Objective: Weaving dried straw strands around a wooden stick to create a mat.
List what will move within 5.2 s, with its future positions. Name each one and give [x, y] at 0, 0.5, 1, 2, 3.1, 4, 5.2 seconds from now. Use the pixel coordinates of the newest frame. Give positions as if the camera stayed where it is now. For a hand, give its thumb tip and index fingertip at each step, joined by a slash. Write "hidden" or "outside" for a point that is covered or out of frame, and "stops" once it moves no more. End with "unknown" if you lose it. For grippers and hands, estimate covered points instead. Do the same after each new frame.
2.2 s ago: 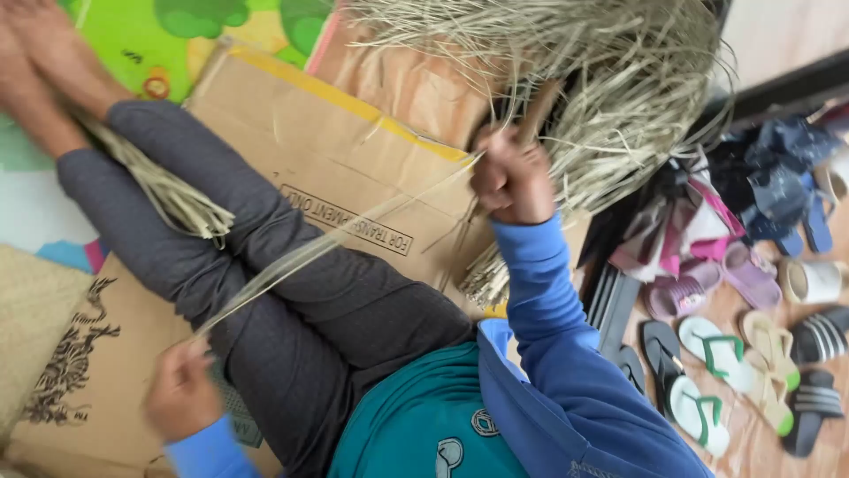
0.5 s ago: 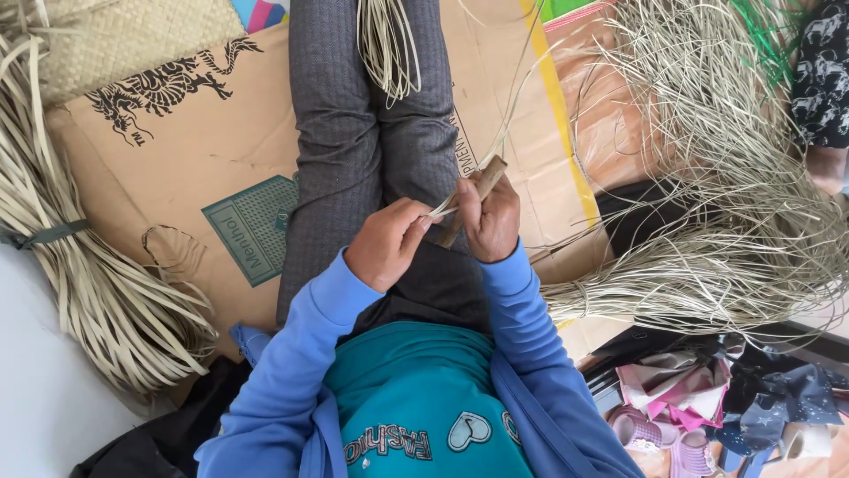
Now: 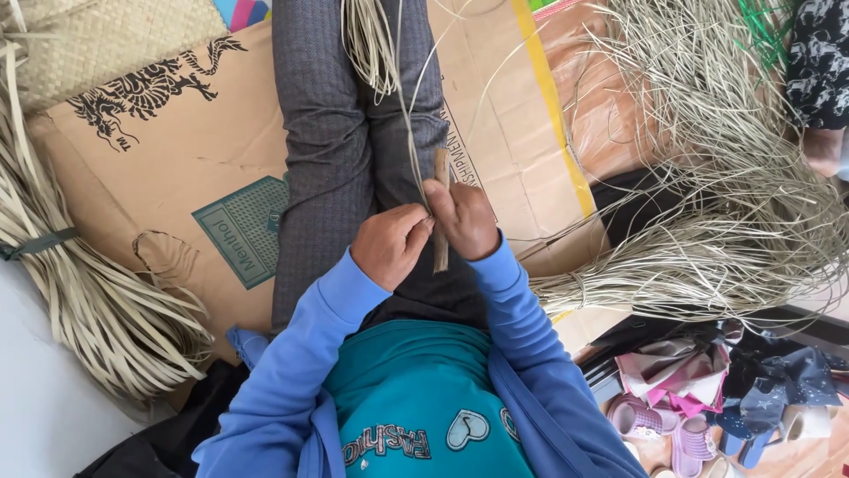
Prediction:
flat wooden stick: [440, 210] [441, 201] [495, 231] [509, 159] [463, 208] [435, 200] [459, 208]
small bunch of straw strands: [422, 193] [435, 182] [436, 188] [412, 227] [437, 218] [428, 213] [433, 231]
left hand: [426, 218]/[422, 233] [426, 215]/[422, 231] [423, 213]/[428, 225] [382, 254]/[367, 284] [430, 229]/[408, 254] [424, 225]/[409, 246] [432, 231]/[394, 258]
right hand: [427, 188]/[444, 215] [412, 202]/[439, 207] [477, 248]/[464, 198] [503, 138]/[498, 160] [456, 192]/[439, 213] [419, 200]/[445, 220] [441, 197]/[431, 209]

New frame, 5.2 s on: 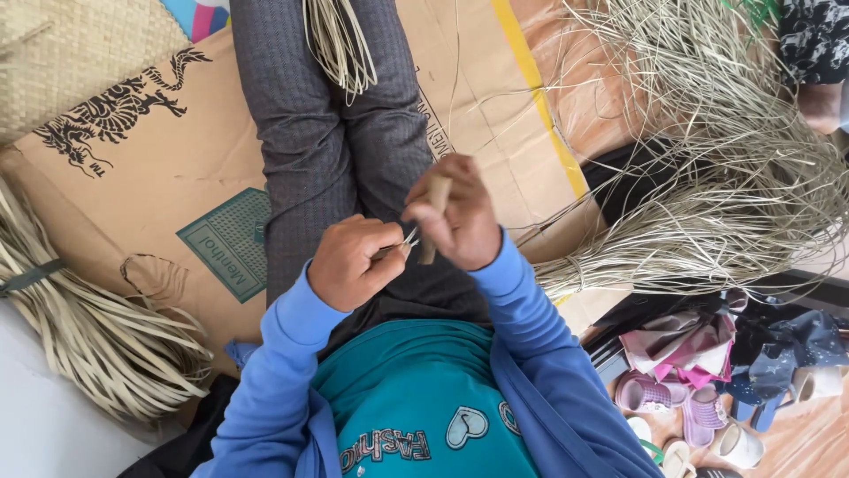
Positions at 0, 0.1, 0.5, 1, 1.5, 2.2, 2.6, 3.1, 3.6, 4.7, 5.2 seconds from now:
flat wooden stick: [434, 212] [421, 211] [420, 198] [479, 160] [447, 214] [479, 153] [505, 165] [411, 212] [446, 146] [438, 188] [409, 150]
small bunch of straw strands: [410, 239] [405, 240] [410, 232] [387, 311] [413, 235] [397, 319] [420, 226] [393, 211] [410, 282] [410, 159] [404, 153]
left hand: [409, 238]/[373, 269] [403, 233]/[372, 267] [405, 231]/[385, 265] [323, 378]/[292, 382] [395, 242]/[368, 274] [328, 401]/[297, 405] [388, 251]/[355, 281] [399, 236]/[379, 266] [389, 337]/[349, 349] [400, 185]/[370, 207] [408, 203]/[371, 229]
right hand: [412, 205]/[406, 216] [398, 213]/[406, 212] [396, 192]/[427, 213] [470, 133]/[486, 164] [429, 196]/[419, 218] [467, 126]/[483, 157] [505, 141]/[474, 165] [389, 209]/[416, 228] [433, 139]/[452, 162] [442, 149]/[421, 177] [394, 122]/[419, 169]

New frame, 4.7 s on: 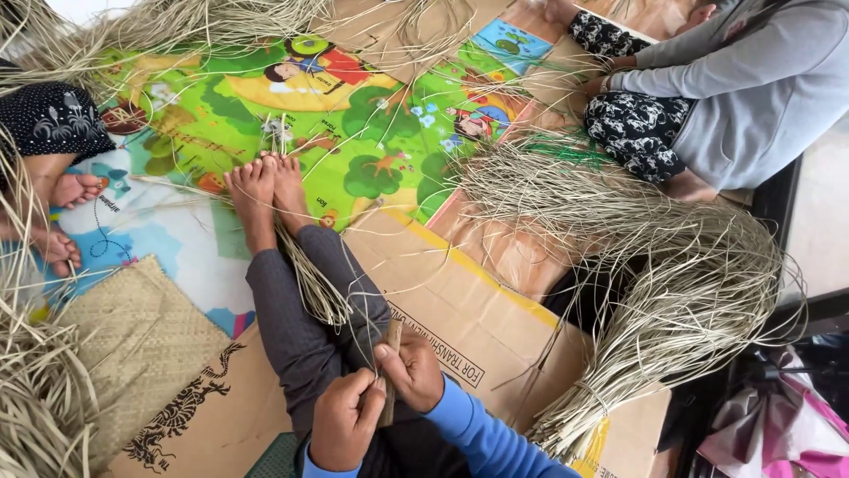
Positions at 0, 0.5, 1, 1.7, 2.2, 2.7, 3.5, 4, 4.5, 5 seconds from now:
flat wooden stick: [390, 369] [380, 354] [403, 326] [392, 388] [376, 375] [396, 340] [379, 377] [375, 361] [416, 314] [378, 386]
small bunch of straw strands: [371, 358] [371, 357] [349, 370] [371, 378] [366, 383] [367, 443] [371, 391] [376, 397] [368, 421] [369, 401]
left hand: [376, 381]/[358, 406] [378, 389]/[357, 421] [334, 431]/[319, 472] [372, 414]/[351, 442] [371, 400]/[370, 420] outside [367, 403]/[365, 424] [377, 414]/[350, 448] outside [369, 410]/[352, 443]
right hand: [379, 343]/[380, 367] [362, 340]/[394, 365] [394, 309]/[401, 331] [377, 373]/[375, 394] [357, 362]/[386, 379] [382, 323]/[399, 341] [358, 375]/[384, 383] [357, 347]/[388, 365] [401, 305]/[409, 316] [362, 387]/[380, 393]

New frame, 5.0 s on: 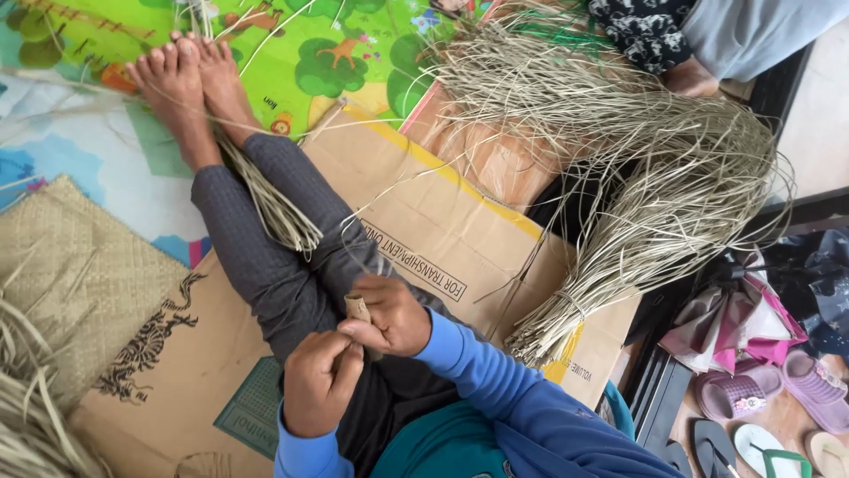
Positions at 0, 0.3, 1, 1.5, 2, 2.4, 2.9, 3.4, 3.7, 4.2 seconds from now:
flat wooden stick: [362, 321] [366, 309] [386, 241] [361, 321] [357, 293] [390, 250] [358, 325] [372, 272] [388, 248] [380, 288]
small bunch of straw strands: [353, 335] [351, 318] [351, 338] [342, 324] [349, 346] [348, 360] [334, 325] [336, 377] [338, 354] [327, 292]
left hand: [353, 342]/[338, 375] [354, 325]/[351, 362] [325, 406]/[311, 436] [344, 338]/[334, 374] [344, 384]/[330, 420] [300, 440]/[284, 467] [338, 340]/[325, 374] [296, 470]/outside [293, 441]/[276, 469] [322, 317]/[339, 335]
right hand: [343, 325]/[364, 327] [339, 309]/[368, 314] [371, 229]/[377, 245] [340, 310]/[351, 328] [330, 280]/[367, 302] [376, 235]/[383, 253] [339, 312]/[349, 330] [353, 256]/[384, 274] [375, 233]/[376, 249] [369, 281]/[356, 303]

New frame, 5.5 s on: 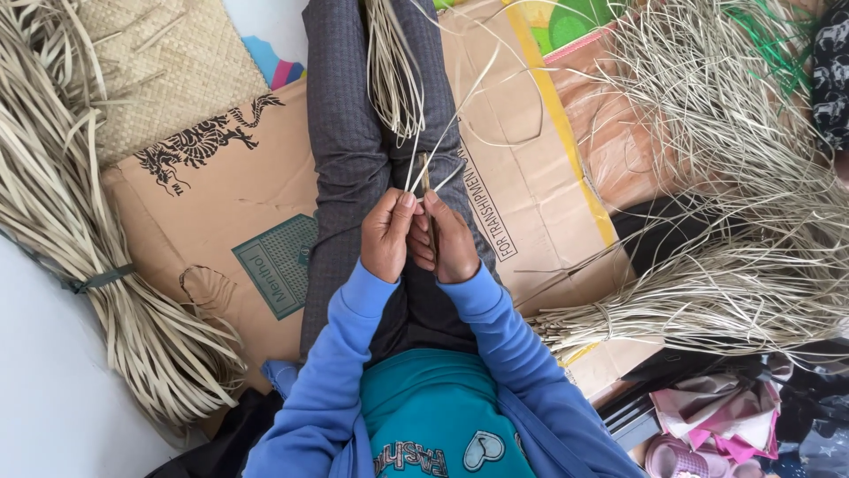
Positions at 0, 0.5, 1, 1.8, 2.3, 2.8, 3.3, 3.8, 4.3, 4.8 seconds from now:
flat wooden stick: [428, 210] [459, 201] [437, 205] [422, 211] [441, 218] [463, 200] [416, 213] [409, 228] [468, 215] [414, 213]
small bunch of straw strands: [422, 183] [377, 174] [392, 160] [426, 192] [393, 207] [377, 165] [432, 207] [432, 237] [392, 223] [435, 217]
left hand: [406, 194]/[417, 211] [338, 191]/[342, 208] [363, 204]/[377, 216] [404, 203]/[415, 223] [345, 205]/[350, 218] [337, 205]/[351, 204] [396, 217]/[404, 227] [396, 220]/[391, 239] [316, 208]/[321, 220] [394, 213]/[398, 232]
right hand: [427, 190]/[418, 227] [467, 187]/[465, 226] [438, 198]/[430, 217] [423, 190]/[417, 229] [446, 194]/[445, 237] [465, 193]/[449, 219] [415, 209]/[406, 229] [410, 212]/[413, 250] [476, 197]/[472, 237] [415, 206]/[404, 231]

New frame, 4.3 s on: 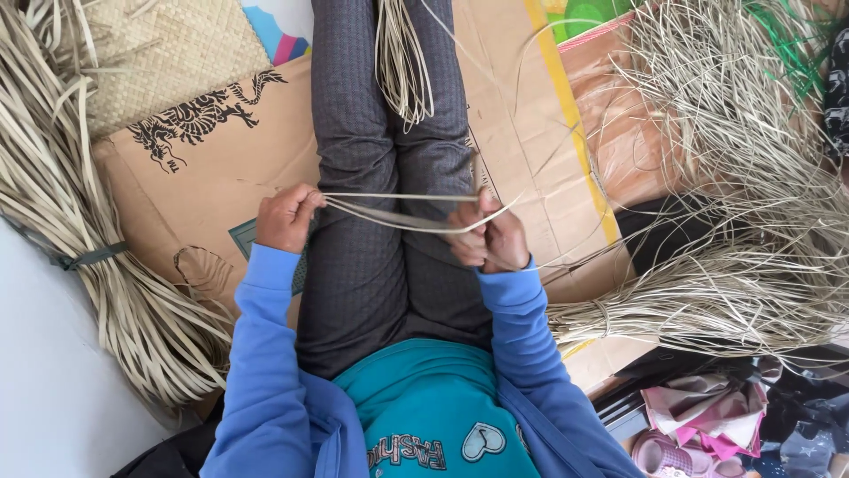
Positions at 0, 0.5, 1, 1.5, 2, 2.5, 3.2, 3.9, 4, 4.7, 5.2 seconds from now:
flat wooden stick: [478, 206] [421, 201] [414, 204] [413, 215] [500, 180] [421, 201] [415, 200] [465, 199] [484, 188] [415, 213] [468, 203]
small bunch of straw strands: [398, 210] [443, 206] [446, 190] [436, 223] [415, 193] [443, 183] [432, 175] [404, 192] [409, 186] [430, 178] [387, 183]
left hand: [319, 191]/[324, 203] [402, 200]/[404, 220] [404, 199]/[409, 221] [401, 204]/[395, 222] [338, 200]/[347, 210] [405, 206]/[408, 222] [404, 201]/[407, 216] [351, 196]/[352, 209] [347, 195]/[350, 207] [398, 201]/[397, 214] [325, 193]/[327, 204]
right hand: [488, 188]/[480, 229] [422, 193]/[409, 219] [414, 195]/[409, 226] [417, 196]/[420, 237] [506, 168]/[482, 205] [417, 198]/[414, 222] [418, 190]/[410, 222] [474, 177]/[468, 218] [490, 170]/[475, 203] [414, 192]/[409, 229] [472, 183]/[468, 219]

